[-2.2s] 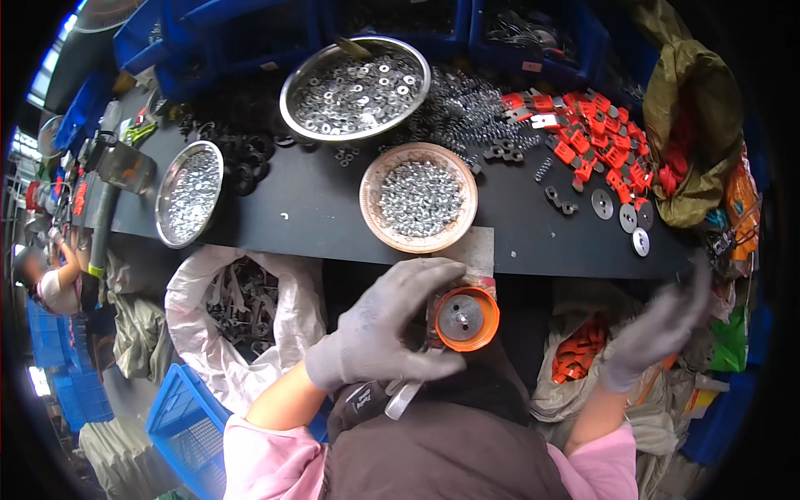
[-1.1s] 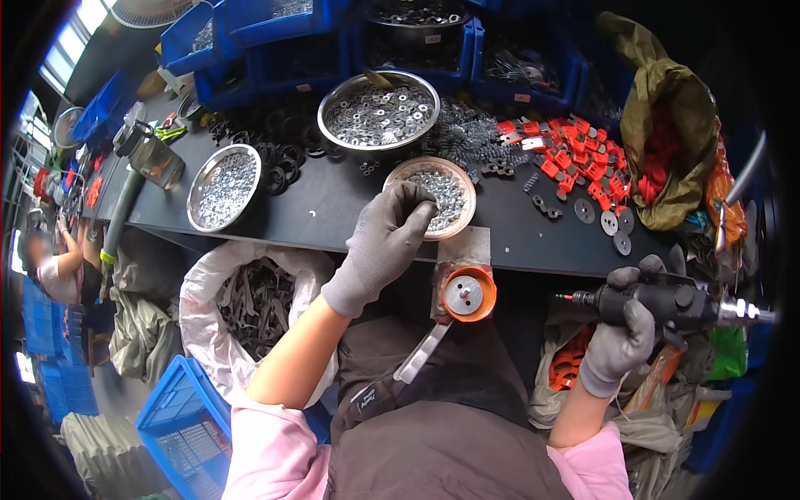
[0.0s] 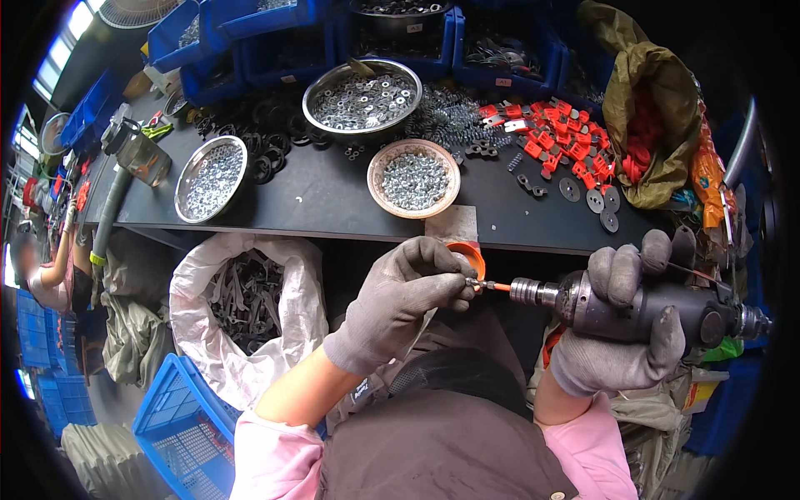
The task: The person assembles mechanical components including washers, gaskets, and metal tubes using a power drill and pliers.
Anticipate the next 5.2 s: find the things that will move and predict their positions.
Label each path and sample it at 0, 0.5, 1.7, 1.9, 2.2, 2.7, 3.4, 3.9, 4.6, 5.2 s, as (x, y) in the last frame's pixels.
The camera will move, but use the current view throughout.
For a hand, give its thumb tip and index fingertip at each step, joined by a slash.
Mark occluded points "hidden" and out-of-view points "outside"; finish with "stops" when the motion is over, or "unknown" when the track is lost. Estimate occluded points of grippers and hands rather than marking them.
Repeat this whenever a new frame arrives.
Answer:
black pneumatic power drill: (644, 312) (622, 273) (583, 226) (568, 220) (534, 205) (514, 163) (651, 268) (658, 278) (605, 262) (483, 243)
caulking gun frame with orange collar and rod: (466, 260) (466, 260) (462, 280) (464, 278) (463, 276) (458, 272) (463, 260) (463, 260) (463, 260) (466, 279)
small silver screw: (474, 284) (466, 277) (461, 251) (458, 248) hidden hidden hidden hidden hidden hidden
small silver screw: hidden hidden hidden hidden hidden hidden hidden (481, 281) (460, 284) hidden
left hand: (458, 278)/(454, 266) (448, 283)/(454, 256) (447, 344)/(470, 296) (448, 345)/(473, 295) (452, 345)/(476, 294) (453, 337)/(462, 297) (414, 179)/(416, 173) (468, 284)/(474, 270) (387, 264)/(399, 236) (407, 357)/(414, 367)
right hand: (676, 327)/(682, 215) (684, 275)/(667, 197) (607, 250)/(615, 193) (592, 250)/(600, 193) (552, 269)/(562, 150) (490, 204)/(487, 133) (649, 261)/(649, 192) (692, 295)/(689, 187) (623, 265)/(617, 193) (479, 264)/(474, 196)

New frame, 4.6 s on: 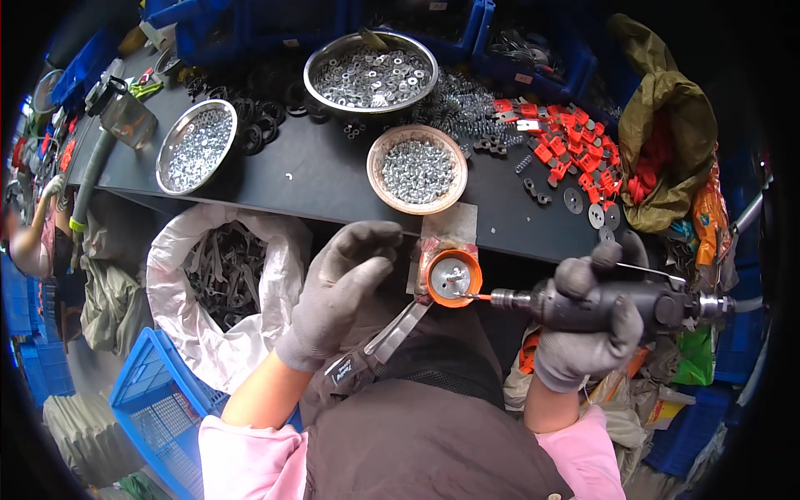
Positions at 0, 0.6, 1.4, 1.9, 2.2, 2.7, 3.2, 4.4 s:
black pneumatic power drill: (612, 306) (571, 297) (617, 284) (662, 251) stops
red plastic plunger cap: hidden hidden hidden hidden (632, 188) (630, 193) (529, 226) (454, 277)
left hand: (379, 263)/(394, 232) (390, 356)/(395, 365) (371, 165)/(369, 149) (360, 79)/(352, 74) (346, 72)/(343, 65) (445, 274)/(440, 266) (346, 163)/(350, 135) (221, 137)/(221, 126)
right hand: (625, 306)/(632, 228) (487, 292)/(490, 211) (595, 282)/(611, 272) (615, 279)/(630, 268) (624, 202)/(641, 194) (624, 193)/(635, 178) (522, 243)/(527, 209) (443, 301)/(464, 255)

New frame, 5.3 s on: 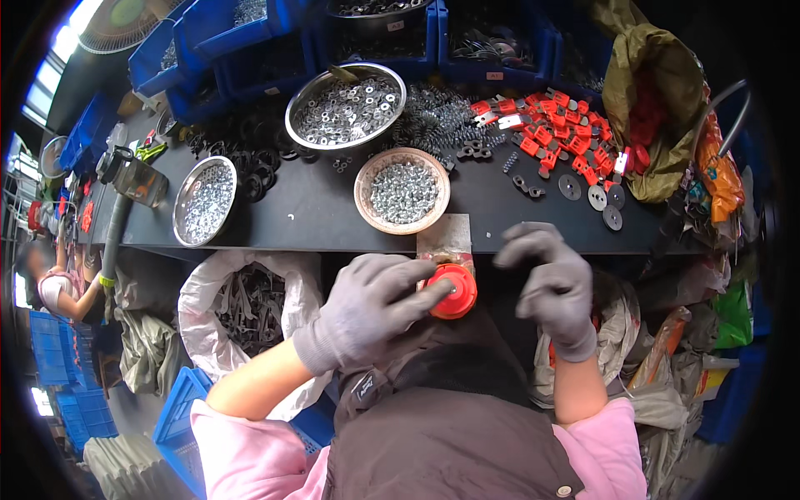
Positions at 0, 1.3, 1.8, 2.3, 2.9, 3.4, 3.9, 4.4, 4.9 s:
caulking gun frame with orange collar and rod: (431, 290) (453, 357) (441, 337) (470, 301) (426, 260) (395, 249) (417, 267) (459, 275) (465, 316)
red plastic plunger cap: (452, 291) (434, 235) (446, 281) (590, 290) (414, 149) (326, 121) (354, 153) hidden hidden
shiny metal tube: hidden hidden hidden hidden hidden (625, 464) (679, 407) (588, 51) (686, 225)
left hand: (421, 318)/(440, 284) (438, 248)/(443, 255) (435, 223)/(445, 227) (433, 267)/(446, 269) (383, 231)/(375, 228) (405, 249)/(412, 243) (392, 290)/(382, 256) (475, 297)/(455, 244) (501, 371)/(512, 289)
right hand: (512, 307)/(509, 296) (482, 309)/(487, 276) (425, 331)/(429, 272) (463, 314)/(475, 241) (438, 193)/(482, 163) (628, 438)/(634, 447) (677, 417)/(683, 393) (559, 106)/(511, 48) (590, 349)/(563, 217)

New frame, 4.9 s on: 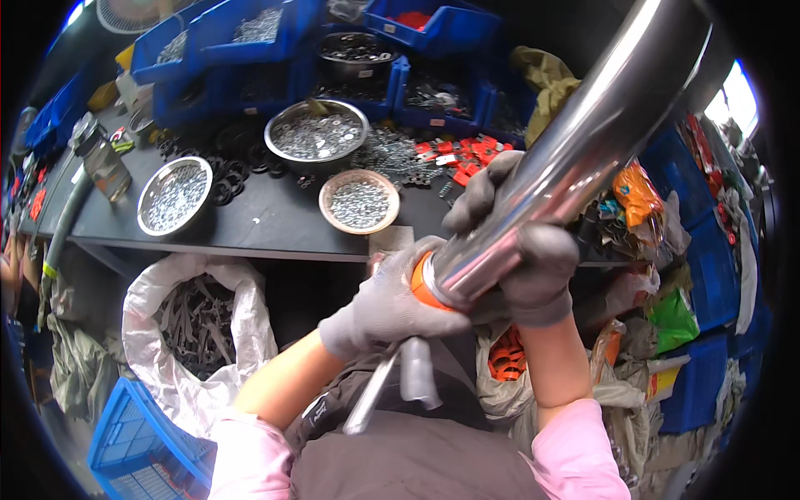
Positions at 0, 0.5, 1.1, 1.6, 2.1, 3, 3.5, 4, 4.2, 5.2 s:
caulking gun frame with orange collar and rod: (422, 285) (373, 266) (240, 324) (238, 328) (227, 373) (214, 352) (201, 339) (230, 345) (235, 334) (253, 307)
shiny metal tube: (569, 150) (519, 207) (363, 265) (380, 298) (429, 386) (440, 389) (432, 356) (422, 333) (409, 295) (90, 241)
orange threaded ring cap: hidden hidden hidden (552, 287) (605, 377) (607, 397) (591, 353) (575, 318) (547, 245) hidden
left hand: (461, 329)/(459, 264) (364, 276)/(358, 211) (257, 323)/(245, 276) (261, 339)/(256, 294) (257, 403)/(259, 360) (245, 380)/(245, 329) (240, 354)/(233, 307) (255, 364)/(259, 318) (255, 328)/(251, 291) (173, 318)/(205, 207)
right hand: (533, 234)/(496, 169) (439, 252)/(435, 229) (492, 365)/(503, 362) (581, 282)/(548, 267) (598, 422)/(589, 339) (583, 370)/(593, 343) (562, 328)/(573, 274) (540, 328)/(538, 294) (555, 244)/(539, 229) (417, 327)/(394, 336)

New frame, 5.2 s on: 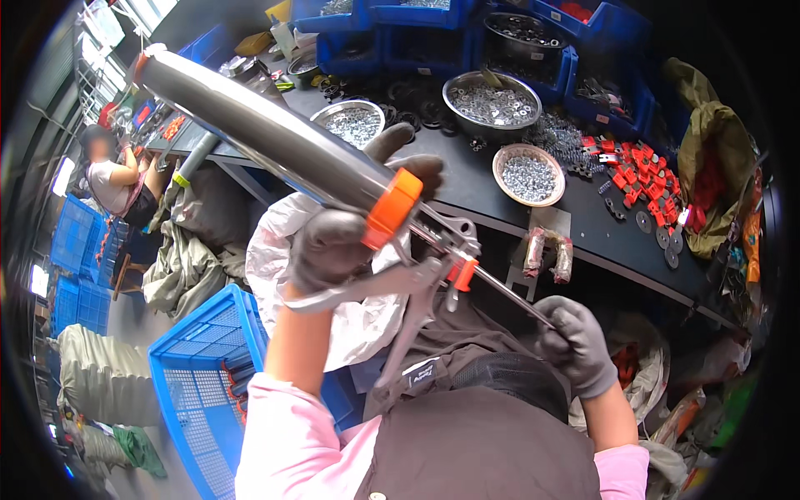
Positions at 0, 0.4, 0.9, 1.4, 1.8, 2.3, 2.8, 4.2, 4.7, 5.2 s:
caulking gun frame with orange collar and rod: (419, 237) (419, 248) (297, 315) (318, 462) (356, 449) (331, 435) (340, 436) (363, 442) (357, 448) (366, 440)
shiny metal tube: (269, 131) (298, 163) (154, 311) (247, 450) (307, 462) (297, 452) (302, 458) (310, 458) (303, 460) (316, 462)
orange threaded ring cap: (141, 65) (213, 117) (177, 361) (191, 434) (271, 470) (268, 462) (270, 470) (275, 467) (263, 466) (280, 474)
left hand: (345, 218)/(398, 133) (370, 184)/(383, 180) (201, 318)/(203, 299) (276, 448)/(271, 452) (321, 448)/(326, 464) (320, 438)/(314, 462) (325, 426)/(312, 448) (323, 448)/(335, 461) (307, 454)/(315, 448) (307, 455)/(318, 451)
right hand: (555, 308)/(530, 311) (509, 281)/(485, 275) (381, 280)/(363, 263) (380, 324)/(376, 318) (422, 326)/(422, 320) (438, 330)/(433, 320) (450, 328)/(446, 323) (453, 330)/(452, 325) (462, 323)/(462, 320) (468, 312)/(468, 310)

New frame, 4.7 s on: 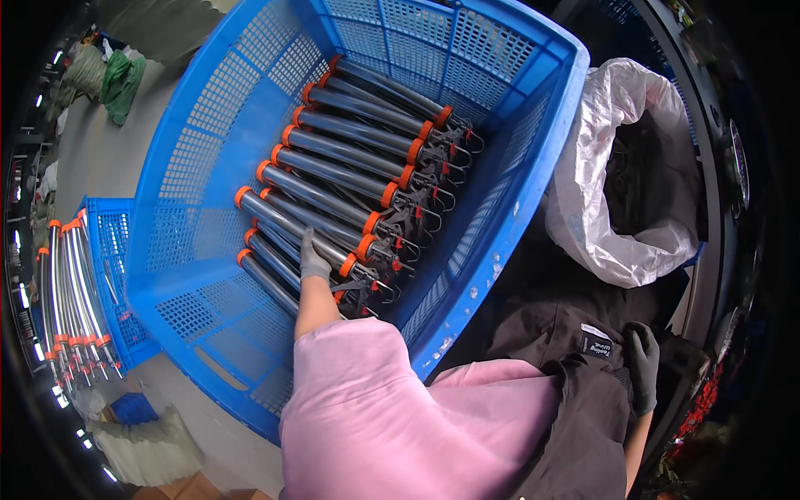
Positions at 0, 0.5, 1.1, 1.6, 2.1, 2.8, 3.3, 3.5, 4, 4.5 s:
orange threaded ring cap: (242, 196) (246, 217) (254, 204) hidden hidden hidden hidden hidden hidden hidden
bare grey caulking gun handle: hidden hidden hidden hidden hidden (636, 144) (718, 214) (731, 248) (745, 270) (761, 296)
left hand: (307, 228)/(316, 227) (299, 226)/(308, 229) (314, 223)/(285, 231) (662, 157)/(672, 123) (573, 165)/(563, 144) (638, 169)/(634, 142) (702, 245)/(711, 234) (723, 279)/(721, 263) (749, 284)/(738, 267) unknown
right hand: (632, 333)/(628, 328) (637, 330)/(633, 326) (639, 330)/(633, 325) (633, 334)/(630, 323) (653, 338)/(650, 321) (652, 376)/(657, 363) (629, 344)/(622, 333) (636, 349)/(634, 336) (724, 362)/(727, 357) (714, 341)/(713, 342)

